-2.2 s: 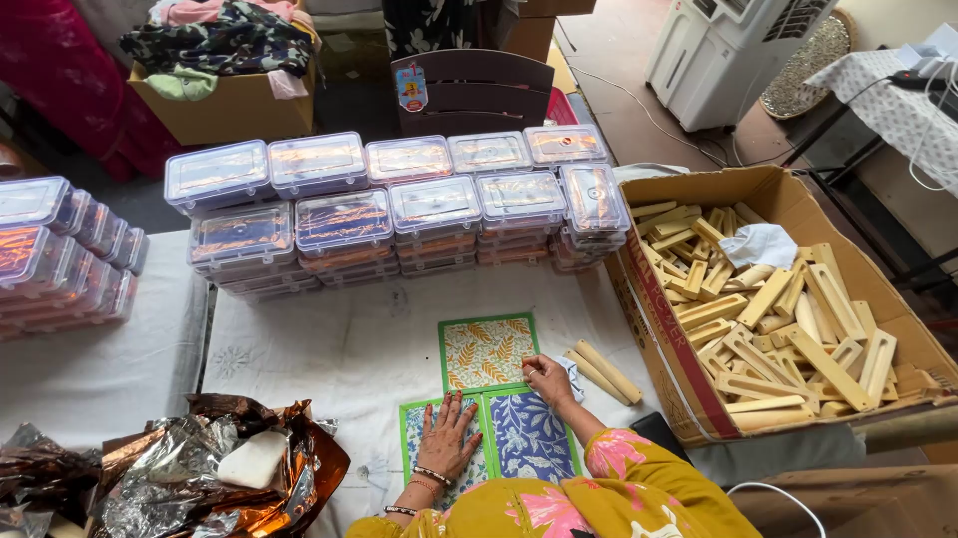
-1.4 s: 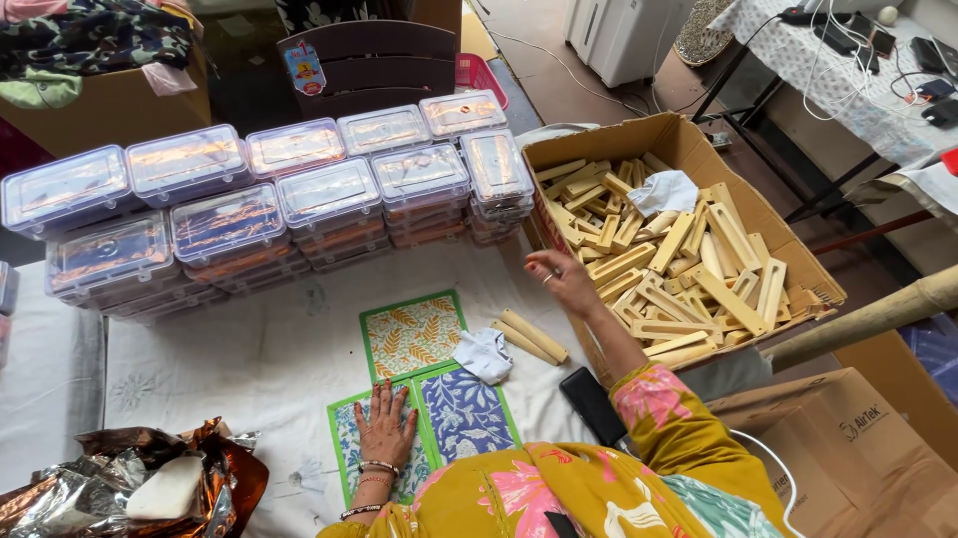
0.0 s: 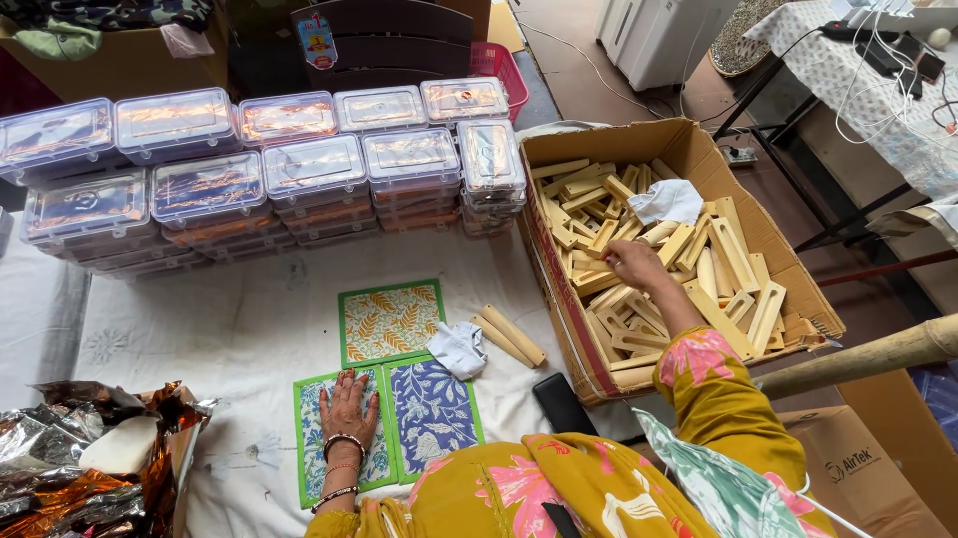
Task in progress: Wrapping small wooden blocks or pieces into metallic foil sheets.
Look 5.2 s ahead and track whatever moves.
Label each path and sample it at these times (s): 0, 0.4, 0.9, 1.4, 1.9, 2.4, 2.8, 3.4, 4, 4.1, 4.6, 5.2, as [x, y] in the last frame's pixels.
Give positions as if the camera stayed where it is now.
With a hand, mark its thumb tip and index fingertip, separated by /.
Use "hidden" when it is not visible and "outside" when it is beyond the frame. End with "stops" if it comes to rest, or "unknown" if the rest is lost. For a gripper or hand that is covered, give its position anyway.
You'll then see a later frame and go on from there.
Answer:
white wiping cloth: [457, 348] [457, 348] [457, 348] [457, 348] [457, 348] [457, 348] [459, 356] [336, 365] [400, 325] [394, 332] [434, 314] [367, 388]
slotted wooden block: hidden hidden hidden hidden [413, 289] [364, 364] [359, 345] [394, 317] [398, 342] [399, 340] [403, 350] [348, 389]
slotted wooden block: hidden hidden hidden [615, 219] [293, 339] [81, 425] outside stops
left hand: [375, 395]/[365, 374] [374, 396]/[363, 375] [374, 400]/[363, 379] [371, 400]/[361, 378] [370, 397]/[344, 368] [346, 390]/[327, 357] [344, 364]/[338, 362] [381, 361]/[387, 355] [385, 366]/[391, 353] [396, 370]/[396, 354] [388, 376]/[393, 359] [356, 410]/[356, 373]
right hand: [608, 260]/[605, 264] [581, 272]/[586, 234] [591, 255]/[600, 228] [631, 213]/[642, 208] [454, 281]/[454, 268] [431, 369]/[427, 339] [452, 362]/[450, 343] [355, 371]/[354, 356] [400, 333]/[402, 323] [392, 334]/[398, 323] [436, 306]/[426, 304] [369, 416]/[366, 394]

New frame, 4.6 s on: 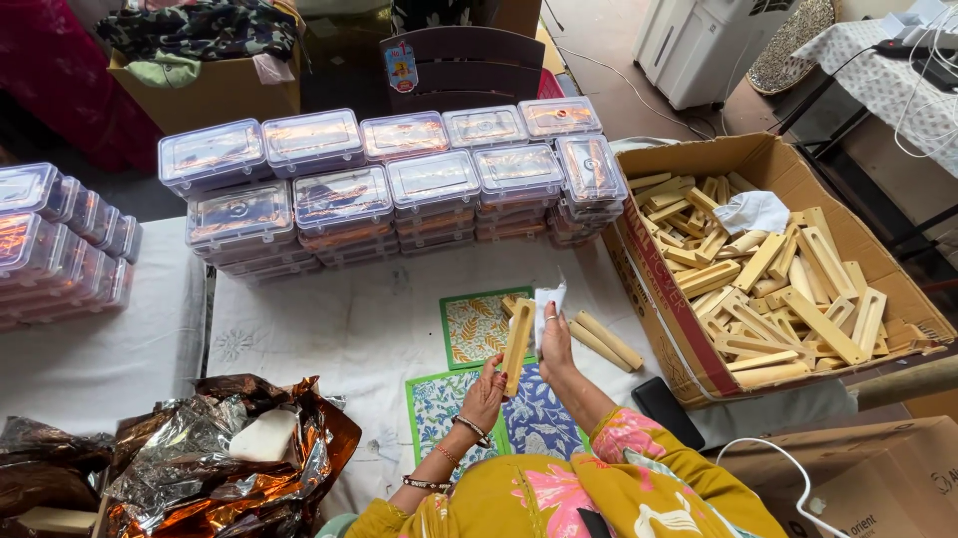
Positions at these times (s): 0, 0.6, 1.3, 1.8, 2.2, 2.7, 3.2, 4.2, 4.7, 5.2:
white wiping cloth: [546, 311] [494, 381] [498, 388] [536, 338] [508, 334] [536, 316] [548, 298] [549, 302] [515, 348] [550, 312]
slotted wooden block: [516, 347] [474, 382] [480, 388] [449, 334] [502, 347] [502, 351] [522, 357] [471, 349] [458, 362] [448, 382]
slotted wooden block: [510, 306] [510, 306] [510, 306] [510, 306] [510, 306] [510, 306] [510, 306] [510, 306] [487, 340] [478, 347]
left hand: [505, 371]/[504, 355] [487, 402]/[483, 367] [490, 406]/[483, 379] [431, 350]/[425, 350] [505, 374]/[494, 371] [491, 369]/[502, 379] [506, 378]/[516, 387] [473, 382]/[460, 358] [466, 384]/[450, 338] [482, 377]/[471, 370]
right hand: [550, 302]/[535, 302] [499, 407]/[490, 388] [498, 414]/[499, 393] [528, 334]/[524, 335] [501, 332]/[499, 335] [526, 320]/[528, 310] [546, 303]/[543, 311] [537, 304]/[547, 302] [526, 362]/[512, 341] [542, 308]/[541, 309]

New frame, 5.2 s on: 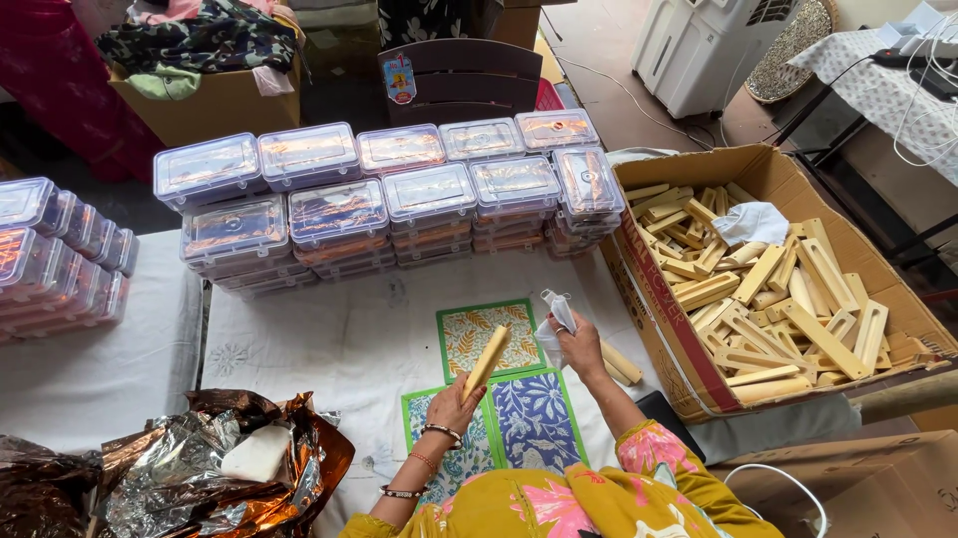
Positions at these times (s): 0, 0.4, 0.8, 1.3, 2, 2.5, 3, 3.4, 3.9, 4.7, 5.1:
white wiping cloth: [555, 323] [502, 375] [548, 330] [540, 372] [498, 365] [499, 348] [529, 355] [544, 364] [517, 352] [512, 352] [499, 389]
slotted wooden block: [455, 401] [445, 424] [445, 424] [452, 402] [489, 409] [471, 339] [467, 346] [488, 343] stops
slotted wooden block: [485, 362] [503, 390] [493, 345] [457, 347] [457, 347] [457, 347] [457, 347] [458, 344] [490, 344] [506, 358] [511, 407]
left hand: [487, 388]/[476, 381] [505, 387]/[507, 383] [499, 367]/[490, 357] [457, 426]/[437, 403] [488, 377]/[505, 382] [482, 361]/[463, 327] [454, 342]/[433, 335] [470, 378]/[454, 346] [466, 359]/[478, 358] [519, 410]/[510, 381] [482, 402]/[490, 372]
right hand: [547, 319]/[546, 319] [492, 378]/[491, 364] [546, 333]/[551, 339] [555, 384]/[542, 363] [481, 384]/[480, 365] [494, 350]/[493, 333] [522, 369]/[515, 347] [539, 378]/[543, 358] [507, 359]/[515, 330] [500, 360]/[503, 347] [493, 410]/[485, 398]

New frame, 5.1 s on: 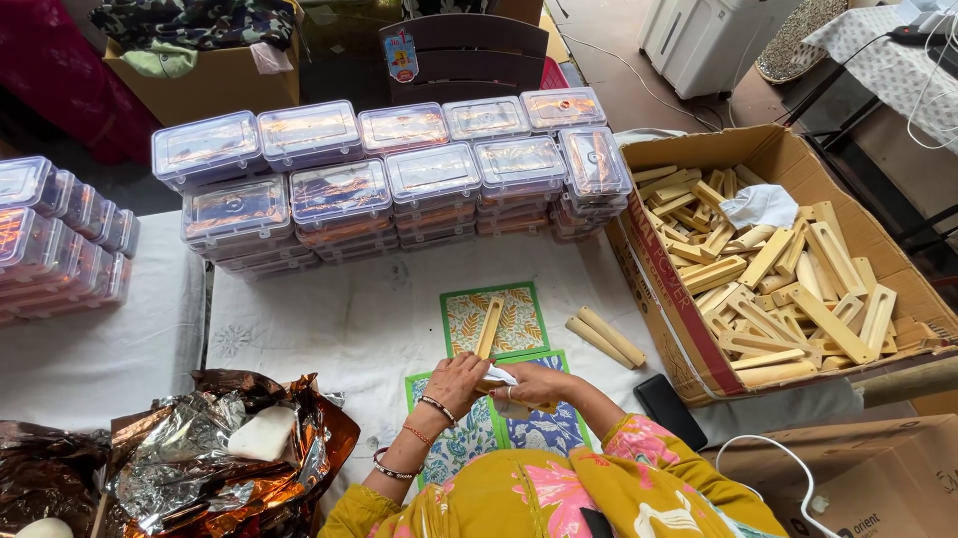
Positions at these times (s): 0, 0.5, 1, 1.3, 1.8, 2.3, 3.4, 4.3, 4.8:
white wiping cloth: [500, 375] [547, 315] [537, 341] [541, 357] [542, 361] [500, 361] [606, 317] stops
slotted wooden block: [489, 329] [489, 329] [489, 329] [489, 329] [495, 334] [486, 359] [468, 323] [515, 325] [505, 351]
slotted wooden block: [512, 393] [488, 354] [513, 366] [472, 317] [457, 316] [454, 324] hidden [497, 332] [490, 347]
left hand: [482, 388]/[491, 359] [476, 381]/[458, 370] [508, 383]/[486, 379] [472, 345]/[455, 343] [483, 369]/[467, 351] [484, 366]/[481, 348] [459, 353]/[450, 332] [494, 340]/[492, 320] [491, 376]/[482, 358]
right hand: [494, 396]/[486, 384] [531, 325]/[539, 312] [532, 344]/[537, 335] [543, 377]/[545, 341] [560, 379]/[542, 349] [511, 378]/[496, 350] [562, 356]/[571, 327] [513, 330]/[508, 322] [508, 354]/[507, 338]

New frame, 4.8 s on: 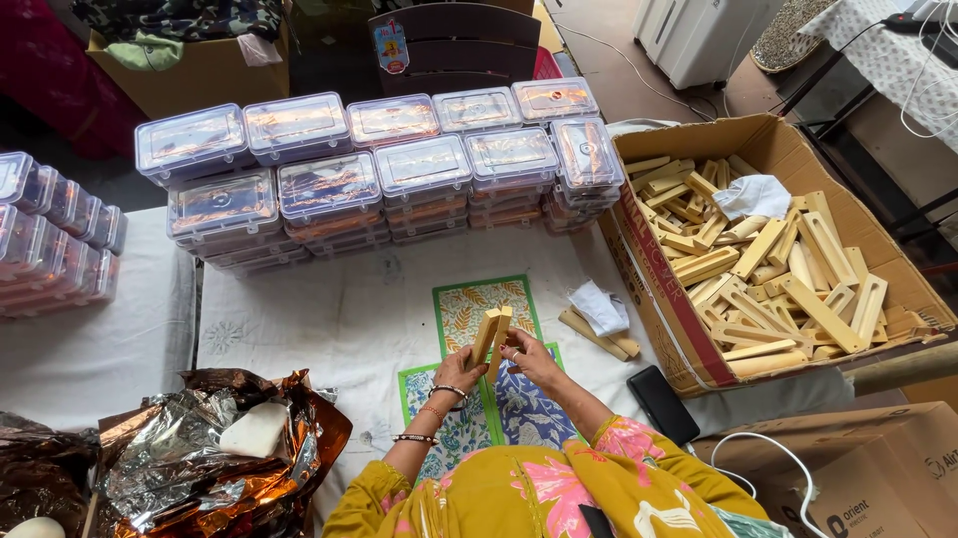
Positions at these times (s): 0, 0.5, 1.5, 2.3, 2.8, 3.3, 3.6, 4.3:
slotted wooden block: [498, 344] [504, 312] [492, 366] [492, 371] [485, 375] stops
slotted wooden block: [484, 339] [514, 312] [492, 358] [491, 362] [484, 364] stops
left hand: [484, 369]/[475, 351] [498, 336]/[492, 318] [471, 366]/[479, 357] [470, 381]/[455, 346] [461, 385]/[445, 350] [278, 444]/[243, 428] [254, 473]/[245, 475] [206, 462]/[211, 472]
right hand: [502, 347]/[501, 331] [509, 323]/[504, 318] [515, 371]/[513, 349] [530, 352]/[544, 329] [511, 381]/[518, 349] stops

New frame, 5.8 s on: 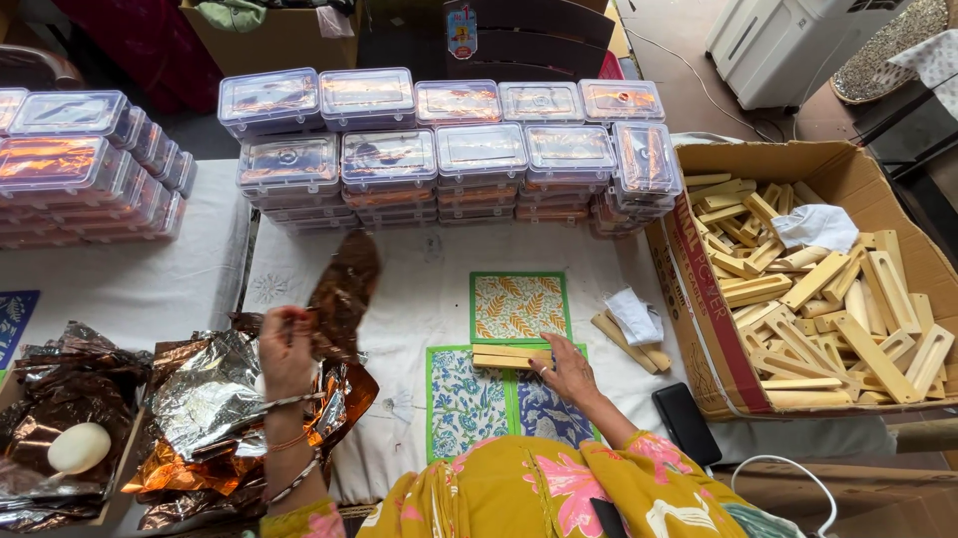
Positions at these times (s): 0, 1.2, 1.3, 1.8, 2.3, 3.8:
copper foil sheet: [343, 296] [509, 309] [507, 311] [510, 335] [506, 350] [506, 340]
left hand: [304, 315]/[309, 315] [468, 313]/[468, 303] [462, 313]/[455, 296] [491, 333]/[505, 318] [479, 321]/[495, 307] [451, 326]/[447, 292]
right hand: [532, 361]/[544, 332] [541, 319]/[534, 319] [549, 314]/[545, 316] [538, 328]/[539, 324] [540, 341]/[548, 336] [552, 319]/[556, 294]

